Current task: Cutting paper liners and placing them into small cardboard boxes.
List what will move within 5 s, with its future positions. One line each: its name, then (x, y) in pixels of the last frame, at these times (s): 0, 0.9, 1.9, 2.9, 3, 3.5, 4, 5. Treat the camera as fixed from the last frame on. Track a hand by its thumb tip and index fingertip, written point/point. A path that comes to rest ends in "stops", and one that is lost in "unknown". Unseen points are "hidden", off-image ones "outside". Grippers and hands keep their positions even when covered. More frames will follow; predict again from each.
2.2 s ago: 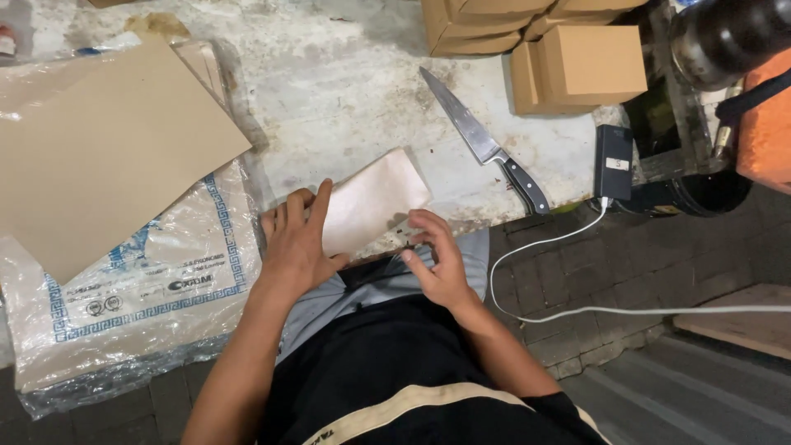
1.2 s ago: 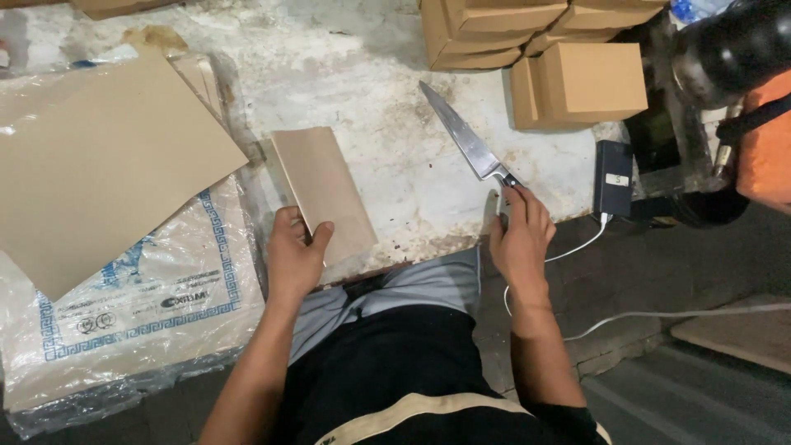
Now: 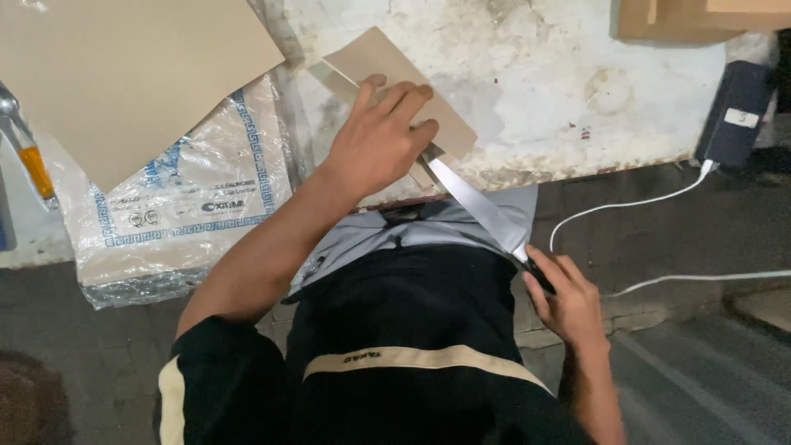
black-handled chef's knife: (497, 225) (465, 189) (462, 192) (469, 197) (474, 196) (480, 208) (556, 167) (537, 233)
glossy beige paper liner: (402, 99) (415, 122) (413, 118) (424, 127) (430, 129) (439, 156) (434, 150) (418, 111)
left hand: (410, 128)/(414, 136) (459, 197)/(472, 145) (464, 164)/(452, 106) (464, 174)/(451, 111) (465, 178)/(457, 114) (464, 146)/(450, 89) (464, 149)/(450, 93) (423, 175)/(422, 177)
right hand: (527, 277)/(529, 250) (465, 248)/(469, 222) (464, 248)/(466, 228) (471, 252)/(478, 228) (476, 258)/(480, 230) (476, 266)/(481, 235) (519, 237)/(525, 214) (528, 295)/(539, 262)

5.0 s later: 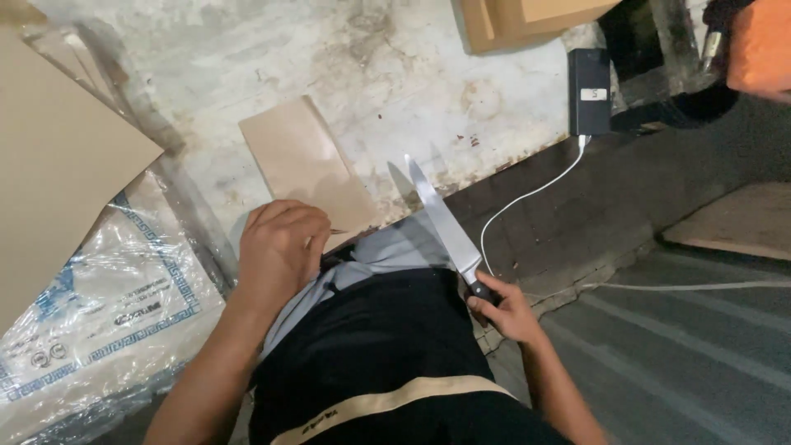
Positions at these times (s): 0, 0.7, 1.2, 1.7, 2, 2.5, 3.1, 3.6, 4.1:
black-handled chef's knife: (457, 244) (445, 263) (420, 258) (383, 203) (373, 189) (376, 191) (425, 178) (438, 137) (455, 170)
glossy beige paper liner: (305, 171) (301, 170) (302, 176) (328, 181) (323, 176) (321, 181) (321, 183) (320, 183) (258, 123)
left hand: (330, 228)/(330, 229) (312, 214)/(306, 217) (303, 228)/(304, 224) (331, 165)/(297, 119) (334, 168)/(302, 122) (330, 170)/(302, 122) (327, 170)/(296, 122) (278, 171)/(252, 120) (266, 51)/(295, 71)
right hand: (470, 301)/(470, 268) (477, 321)/(468, 286) (452, 313)/(446, 277) (395, 255)/(392, 235) (382, 245)/(381, 250) (389, 244)/(387, 232) (437, 238)/(431, 234) (449, 203)/(460, 173) (450, 231)/(451, 213)

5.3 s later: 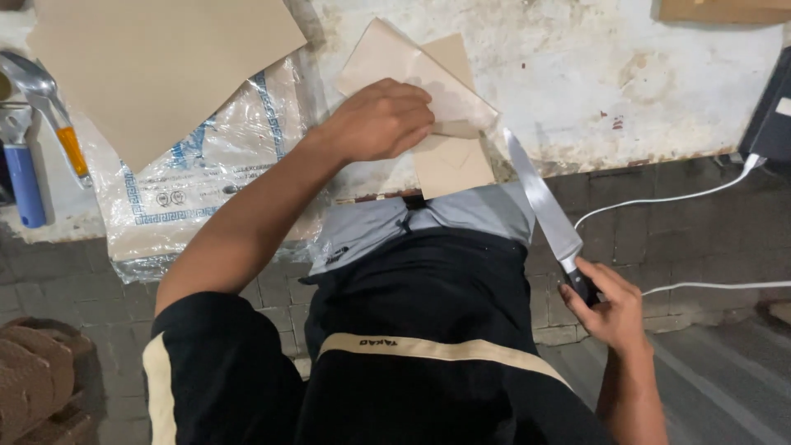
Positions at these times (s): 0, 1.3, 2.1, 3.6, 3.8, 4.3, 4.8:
black-handled chef's knife: (554, 225) (478, 194) stops
glossy beige paper liner: (414, 87) (432, 109) (435, 104) (441, 107) stops
left hand: (431, 131)/(428, 123) (477, 175)/(488, 129) (491, 150)/(509, 113) (491, 165)/(508, 108) (480, 150)/(487, 75) (459, 117)/(444, 5) (472, 174)/(485, 117)
right hand: (565, 288)/(576, 262) (482, 248)/(492, 222) (482, 249)/(490, 223) (482, 185)/(486, 146) (474, 190)/(486, 148) (476, 194)/(487, 150) (489, 258)/(515, 223)

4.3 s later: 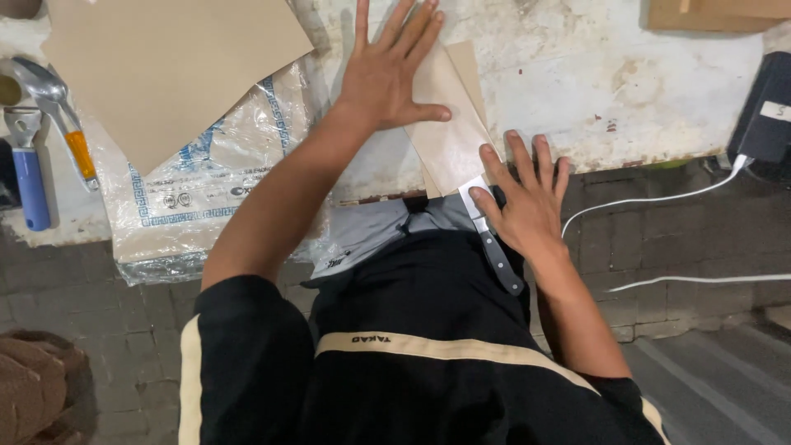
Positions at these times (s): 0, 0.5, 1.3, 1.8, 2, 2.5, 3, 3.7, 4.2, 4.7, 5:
black-handled chef's knife: (471, 190) (471, 190) (492, 188) (484, 186) (486, 188) (487, 189) (495, 190) (504, 209) (501, 186) (505, 177) (507, 174)
glossy beige paper liner: (441, 114) (442, 111) (453, 104) (461, 95) (459, 98) (463, 95) (465, 96) (472, 118) (476, 120) (475, 119) (475, 126)
left hand: (456, 118)/(440, 12) (469, 173)/(481, 119) (496, 162)/(504, 105) (505, 159)/(523, 102) (498, 157)/(504, 99) (501, 164)/(513, 104) (501, 164)/(508, 99) (501, 162)/(503, 90) (502, 141)/(509, 83) (502, 142)/(510, 84) (501, 150)/(513, 92)
right hand: (474, 193)/(483, 149) (487, 255)/(512, 221) (488, 257)/(501, 223) (475, 236)/(483, 232) (476, 232)/(470, 221) (478, 232)/(473, 228) (482, 233)/(477, 229) (493, 256)/(489, 250) (478, 225)/(473, 223) (480, 219)/(475, 216) (483, 219)/(478, 220)

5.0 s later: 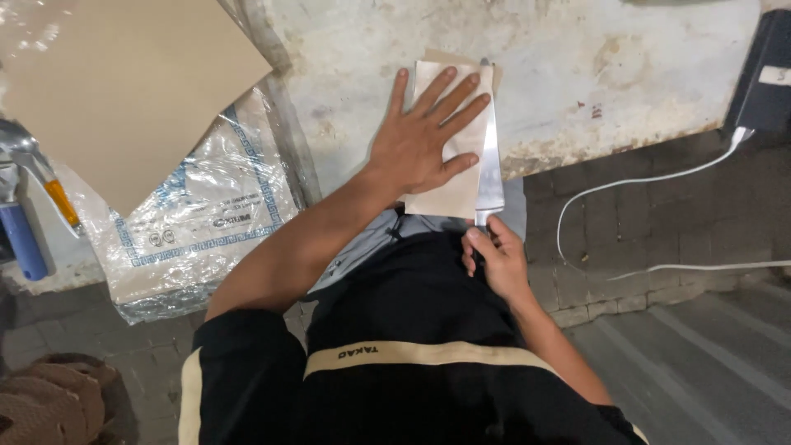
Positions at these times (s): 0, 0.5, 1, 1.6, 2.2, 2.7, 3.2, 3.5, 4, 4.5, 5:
black-handled chef's knife: (491, 179) (534, 173) (547, 102) (555, 68) stops
glossy beige paper liner: (449, 140) (450, 144) (422, 145) (405, 221) (405, 221) (405, 221) (405, 221) (405, 221) (434, 145) (551, 90) (372, 157)
small brown cardboard box: hidden hidden outside outside outside (434, 132) (410, 152) (402, 133) (336, 128) (341, 150) (271, 218)
left hand: (480, 159)/(487, 97) (480, 161)/(484, 95) (429, 114)/(441, 77) (235, 128)/(207, 95) (303, 170)/(280, 136) (441, 218)/(419, 122) (365, 98)/(380, 103) outside/(349, 8) outside (258, 16)/(284, 26) (315, 168)/(278, 115)
right hand: (470, 229)/(466, 229) (505, 225)/(503, 220) (575, 152)/(579, 109) (601, 93)/(624, 61) outside (414, 189)/(479, 119) (453, 182)/(495, 131) (455, 182)/(483, 135) (431, 181)/(464, 133) (573, 141)/(613, 119) (425, 132)/(437, 79)

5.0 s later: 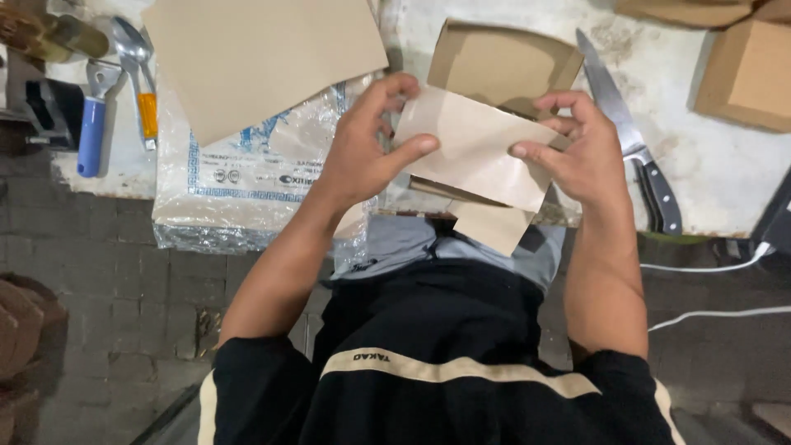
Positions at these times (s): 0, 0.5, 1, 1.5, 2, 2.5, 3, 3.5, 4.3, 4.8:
small brown cardboard box: (492, 105) (492, 105) (492, 105) (492, 105) (492, 105) (505, 150) (478, 153) (435, 134) outside outside
left hand: (432, 140)/(416, 87) (426, 148)/(436, 134) (427, 139)/(418, 147) (414, 157)/(414, 162) (437, 69)/(420, 29) (430, 158)/(469, 159) (450, 190)/(457, 167) (481, 164)/(495, 145) outside (446, 41)/outside
right hand: (514, 149)/(541, 108) (524, 160)/(540, 153) (511, 183)/(516, 166) (508, 184)/(509, 164) (487, 232)/(557, 169) (511, 195)/(587, 160) (514, 204)/(525, 172) (518, 179)/(559, 136) (573, 189)/(582, 176) (702, 145)/outside

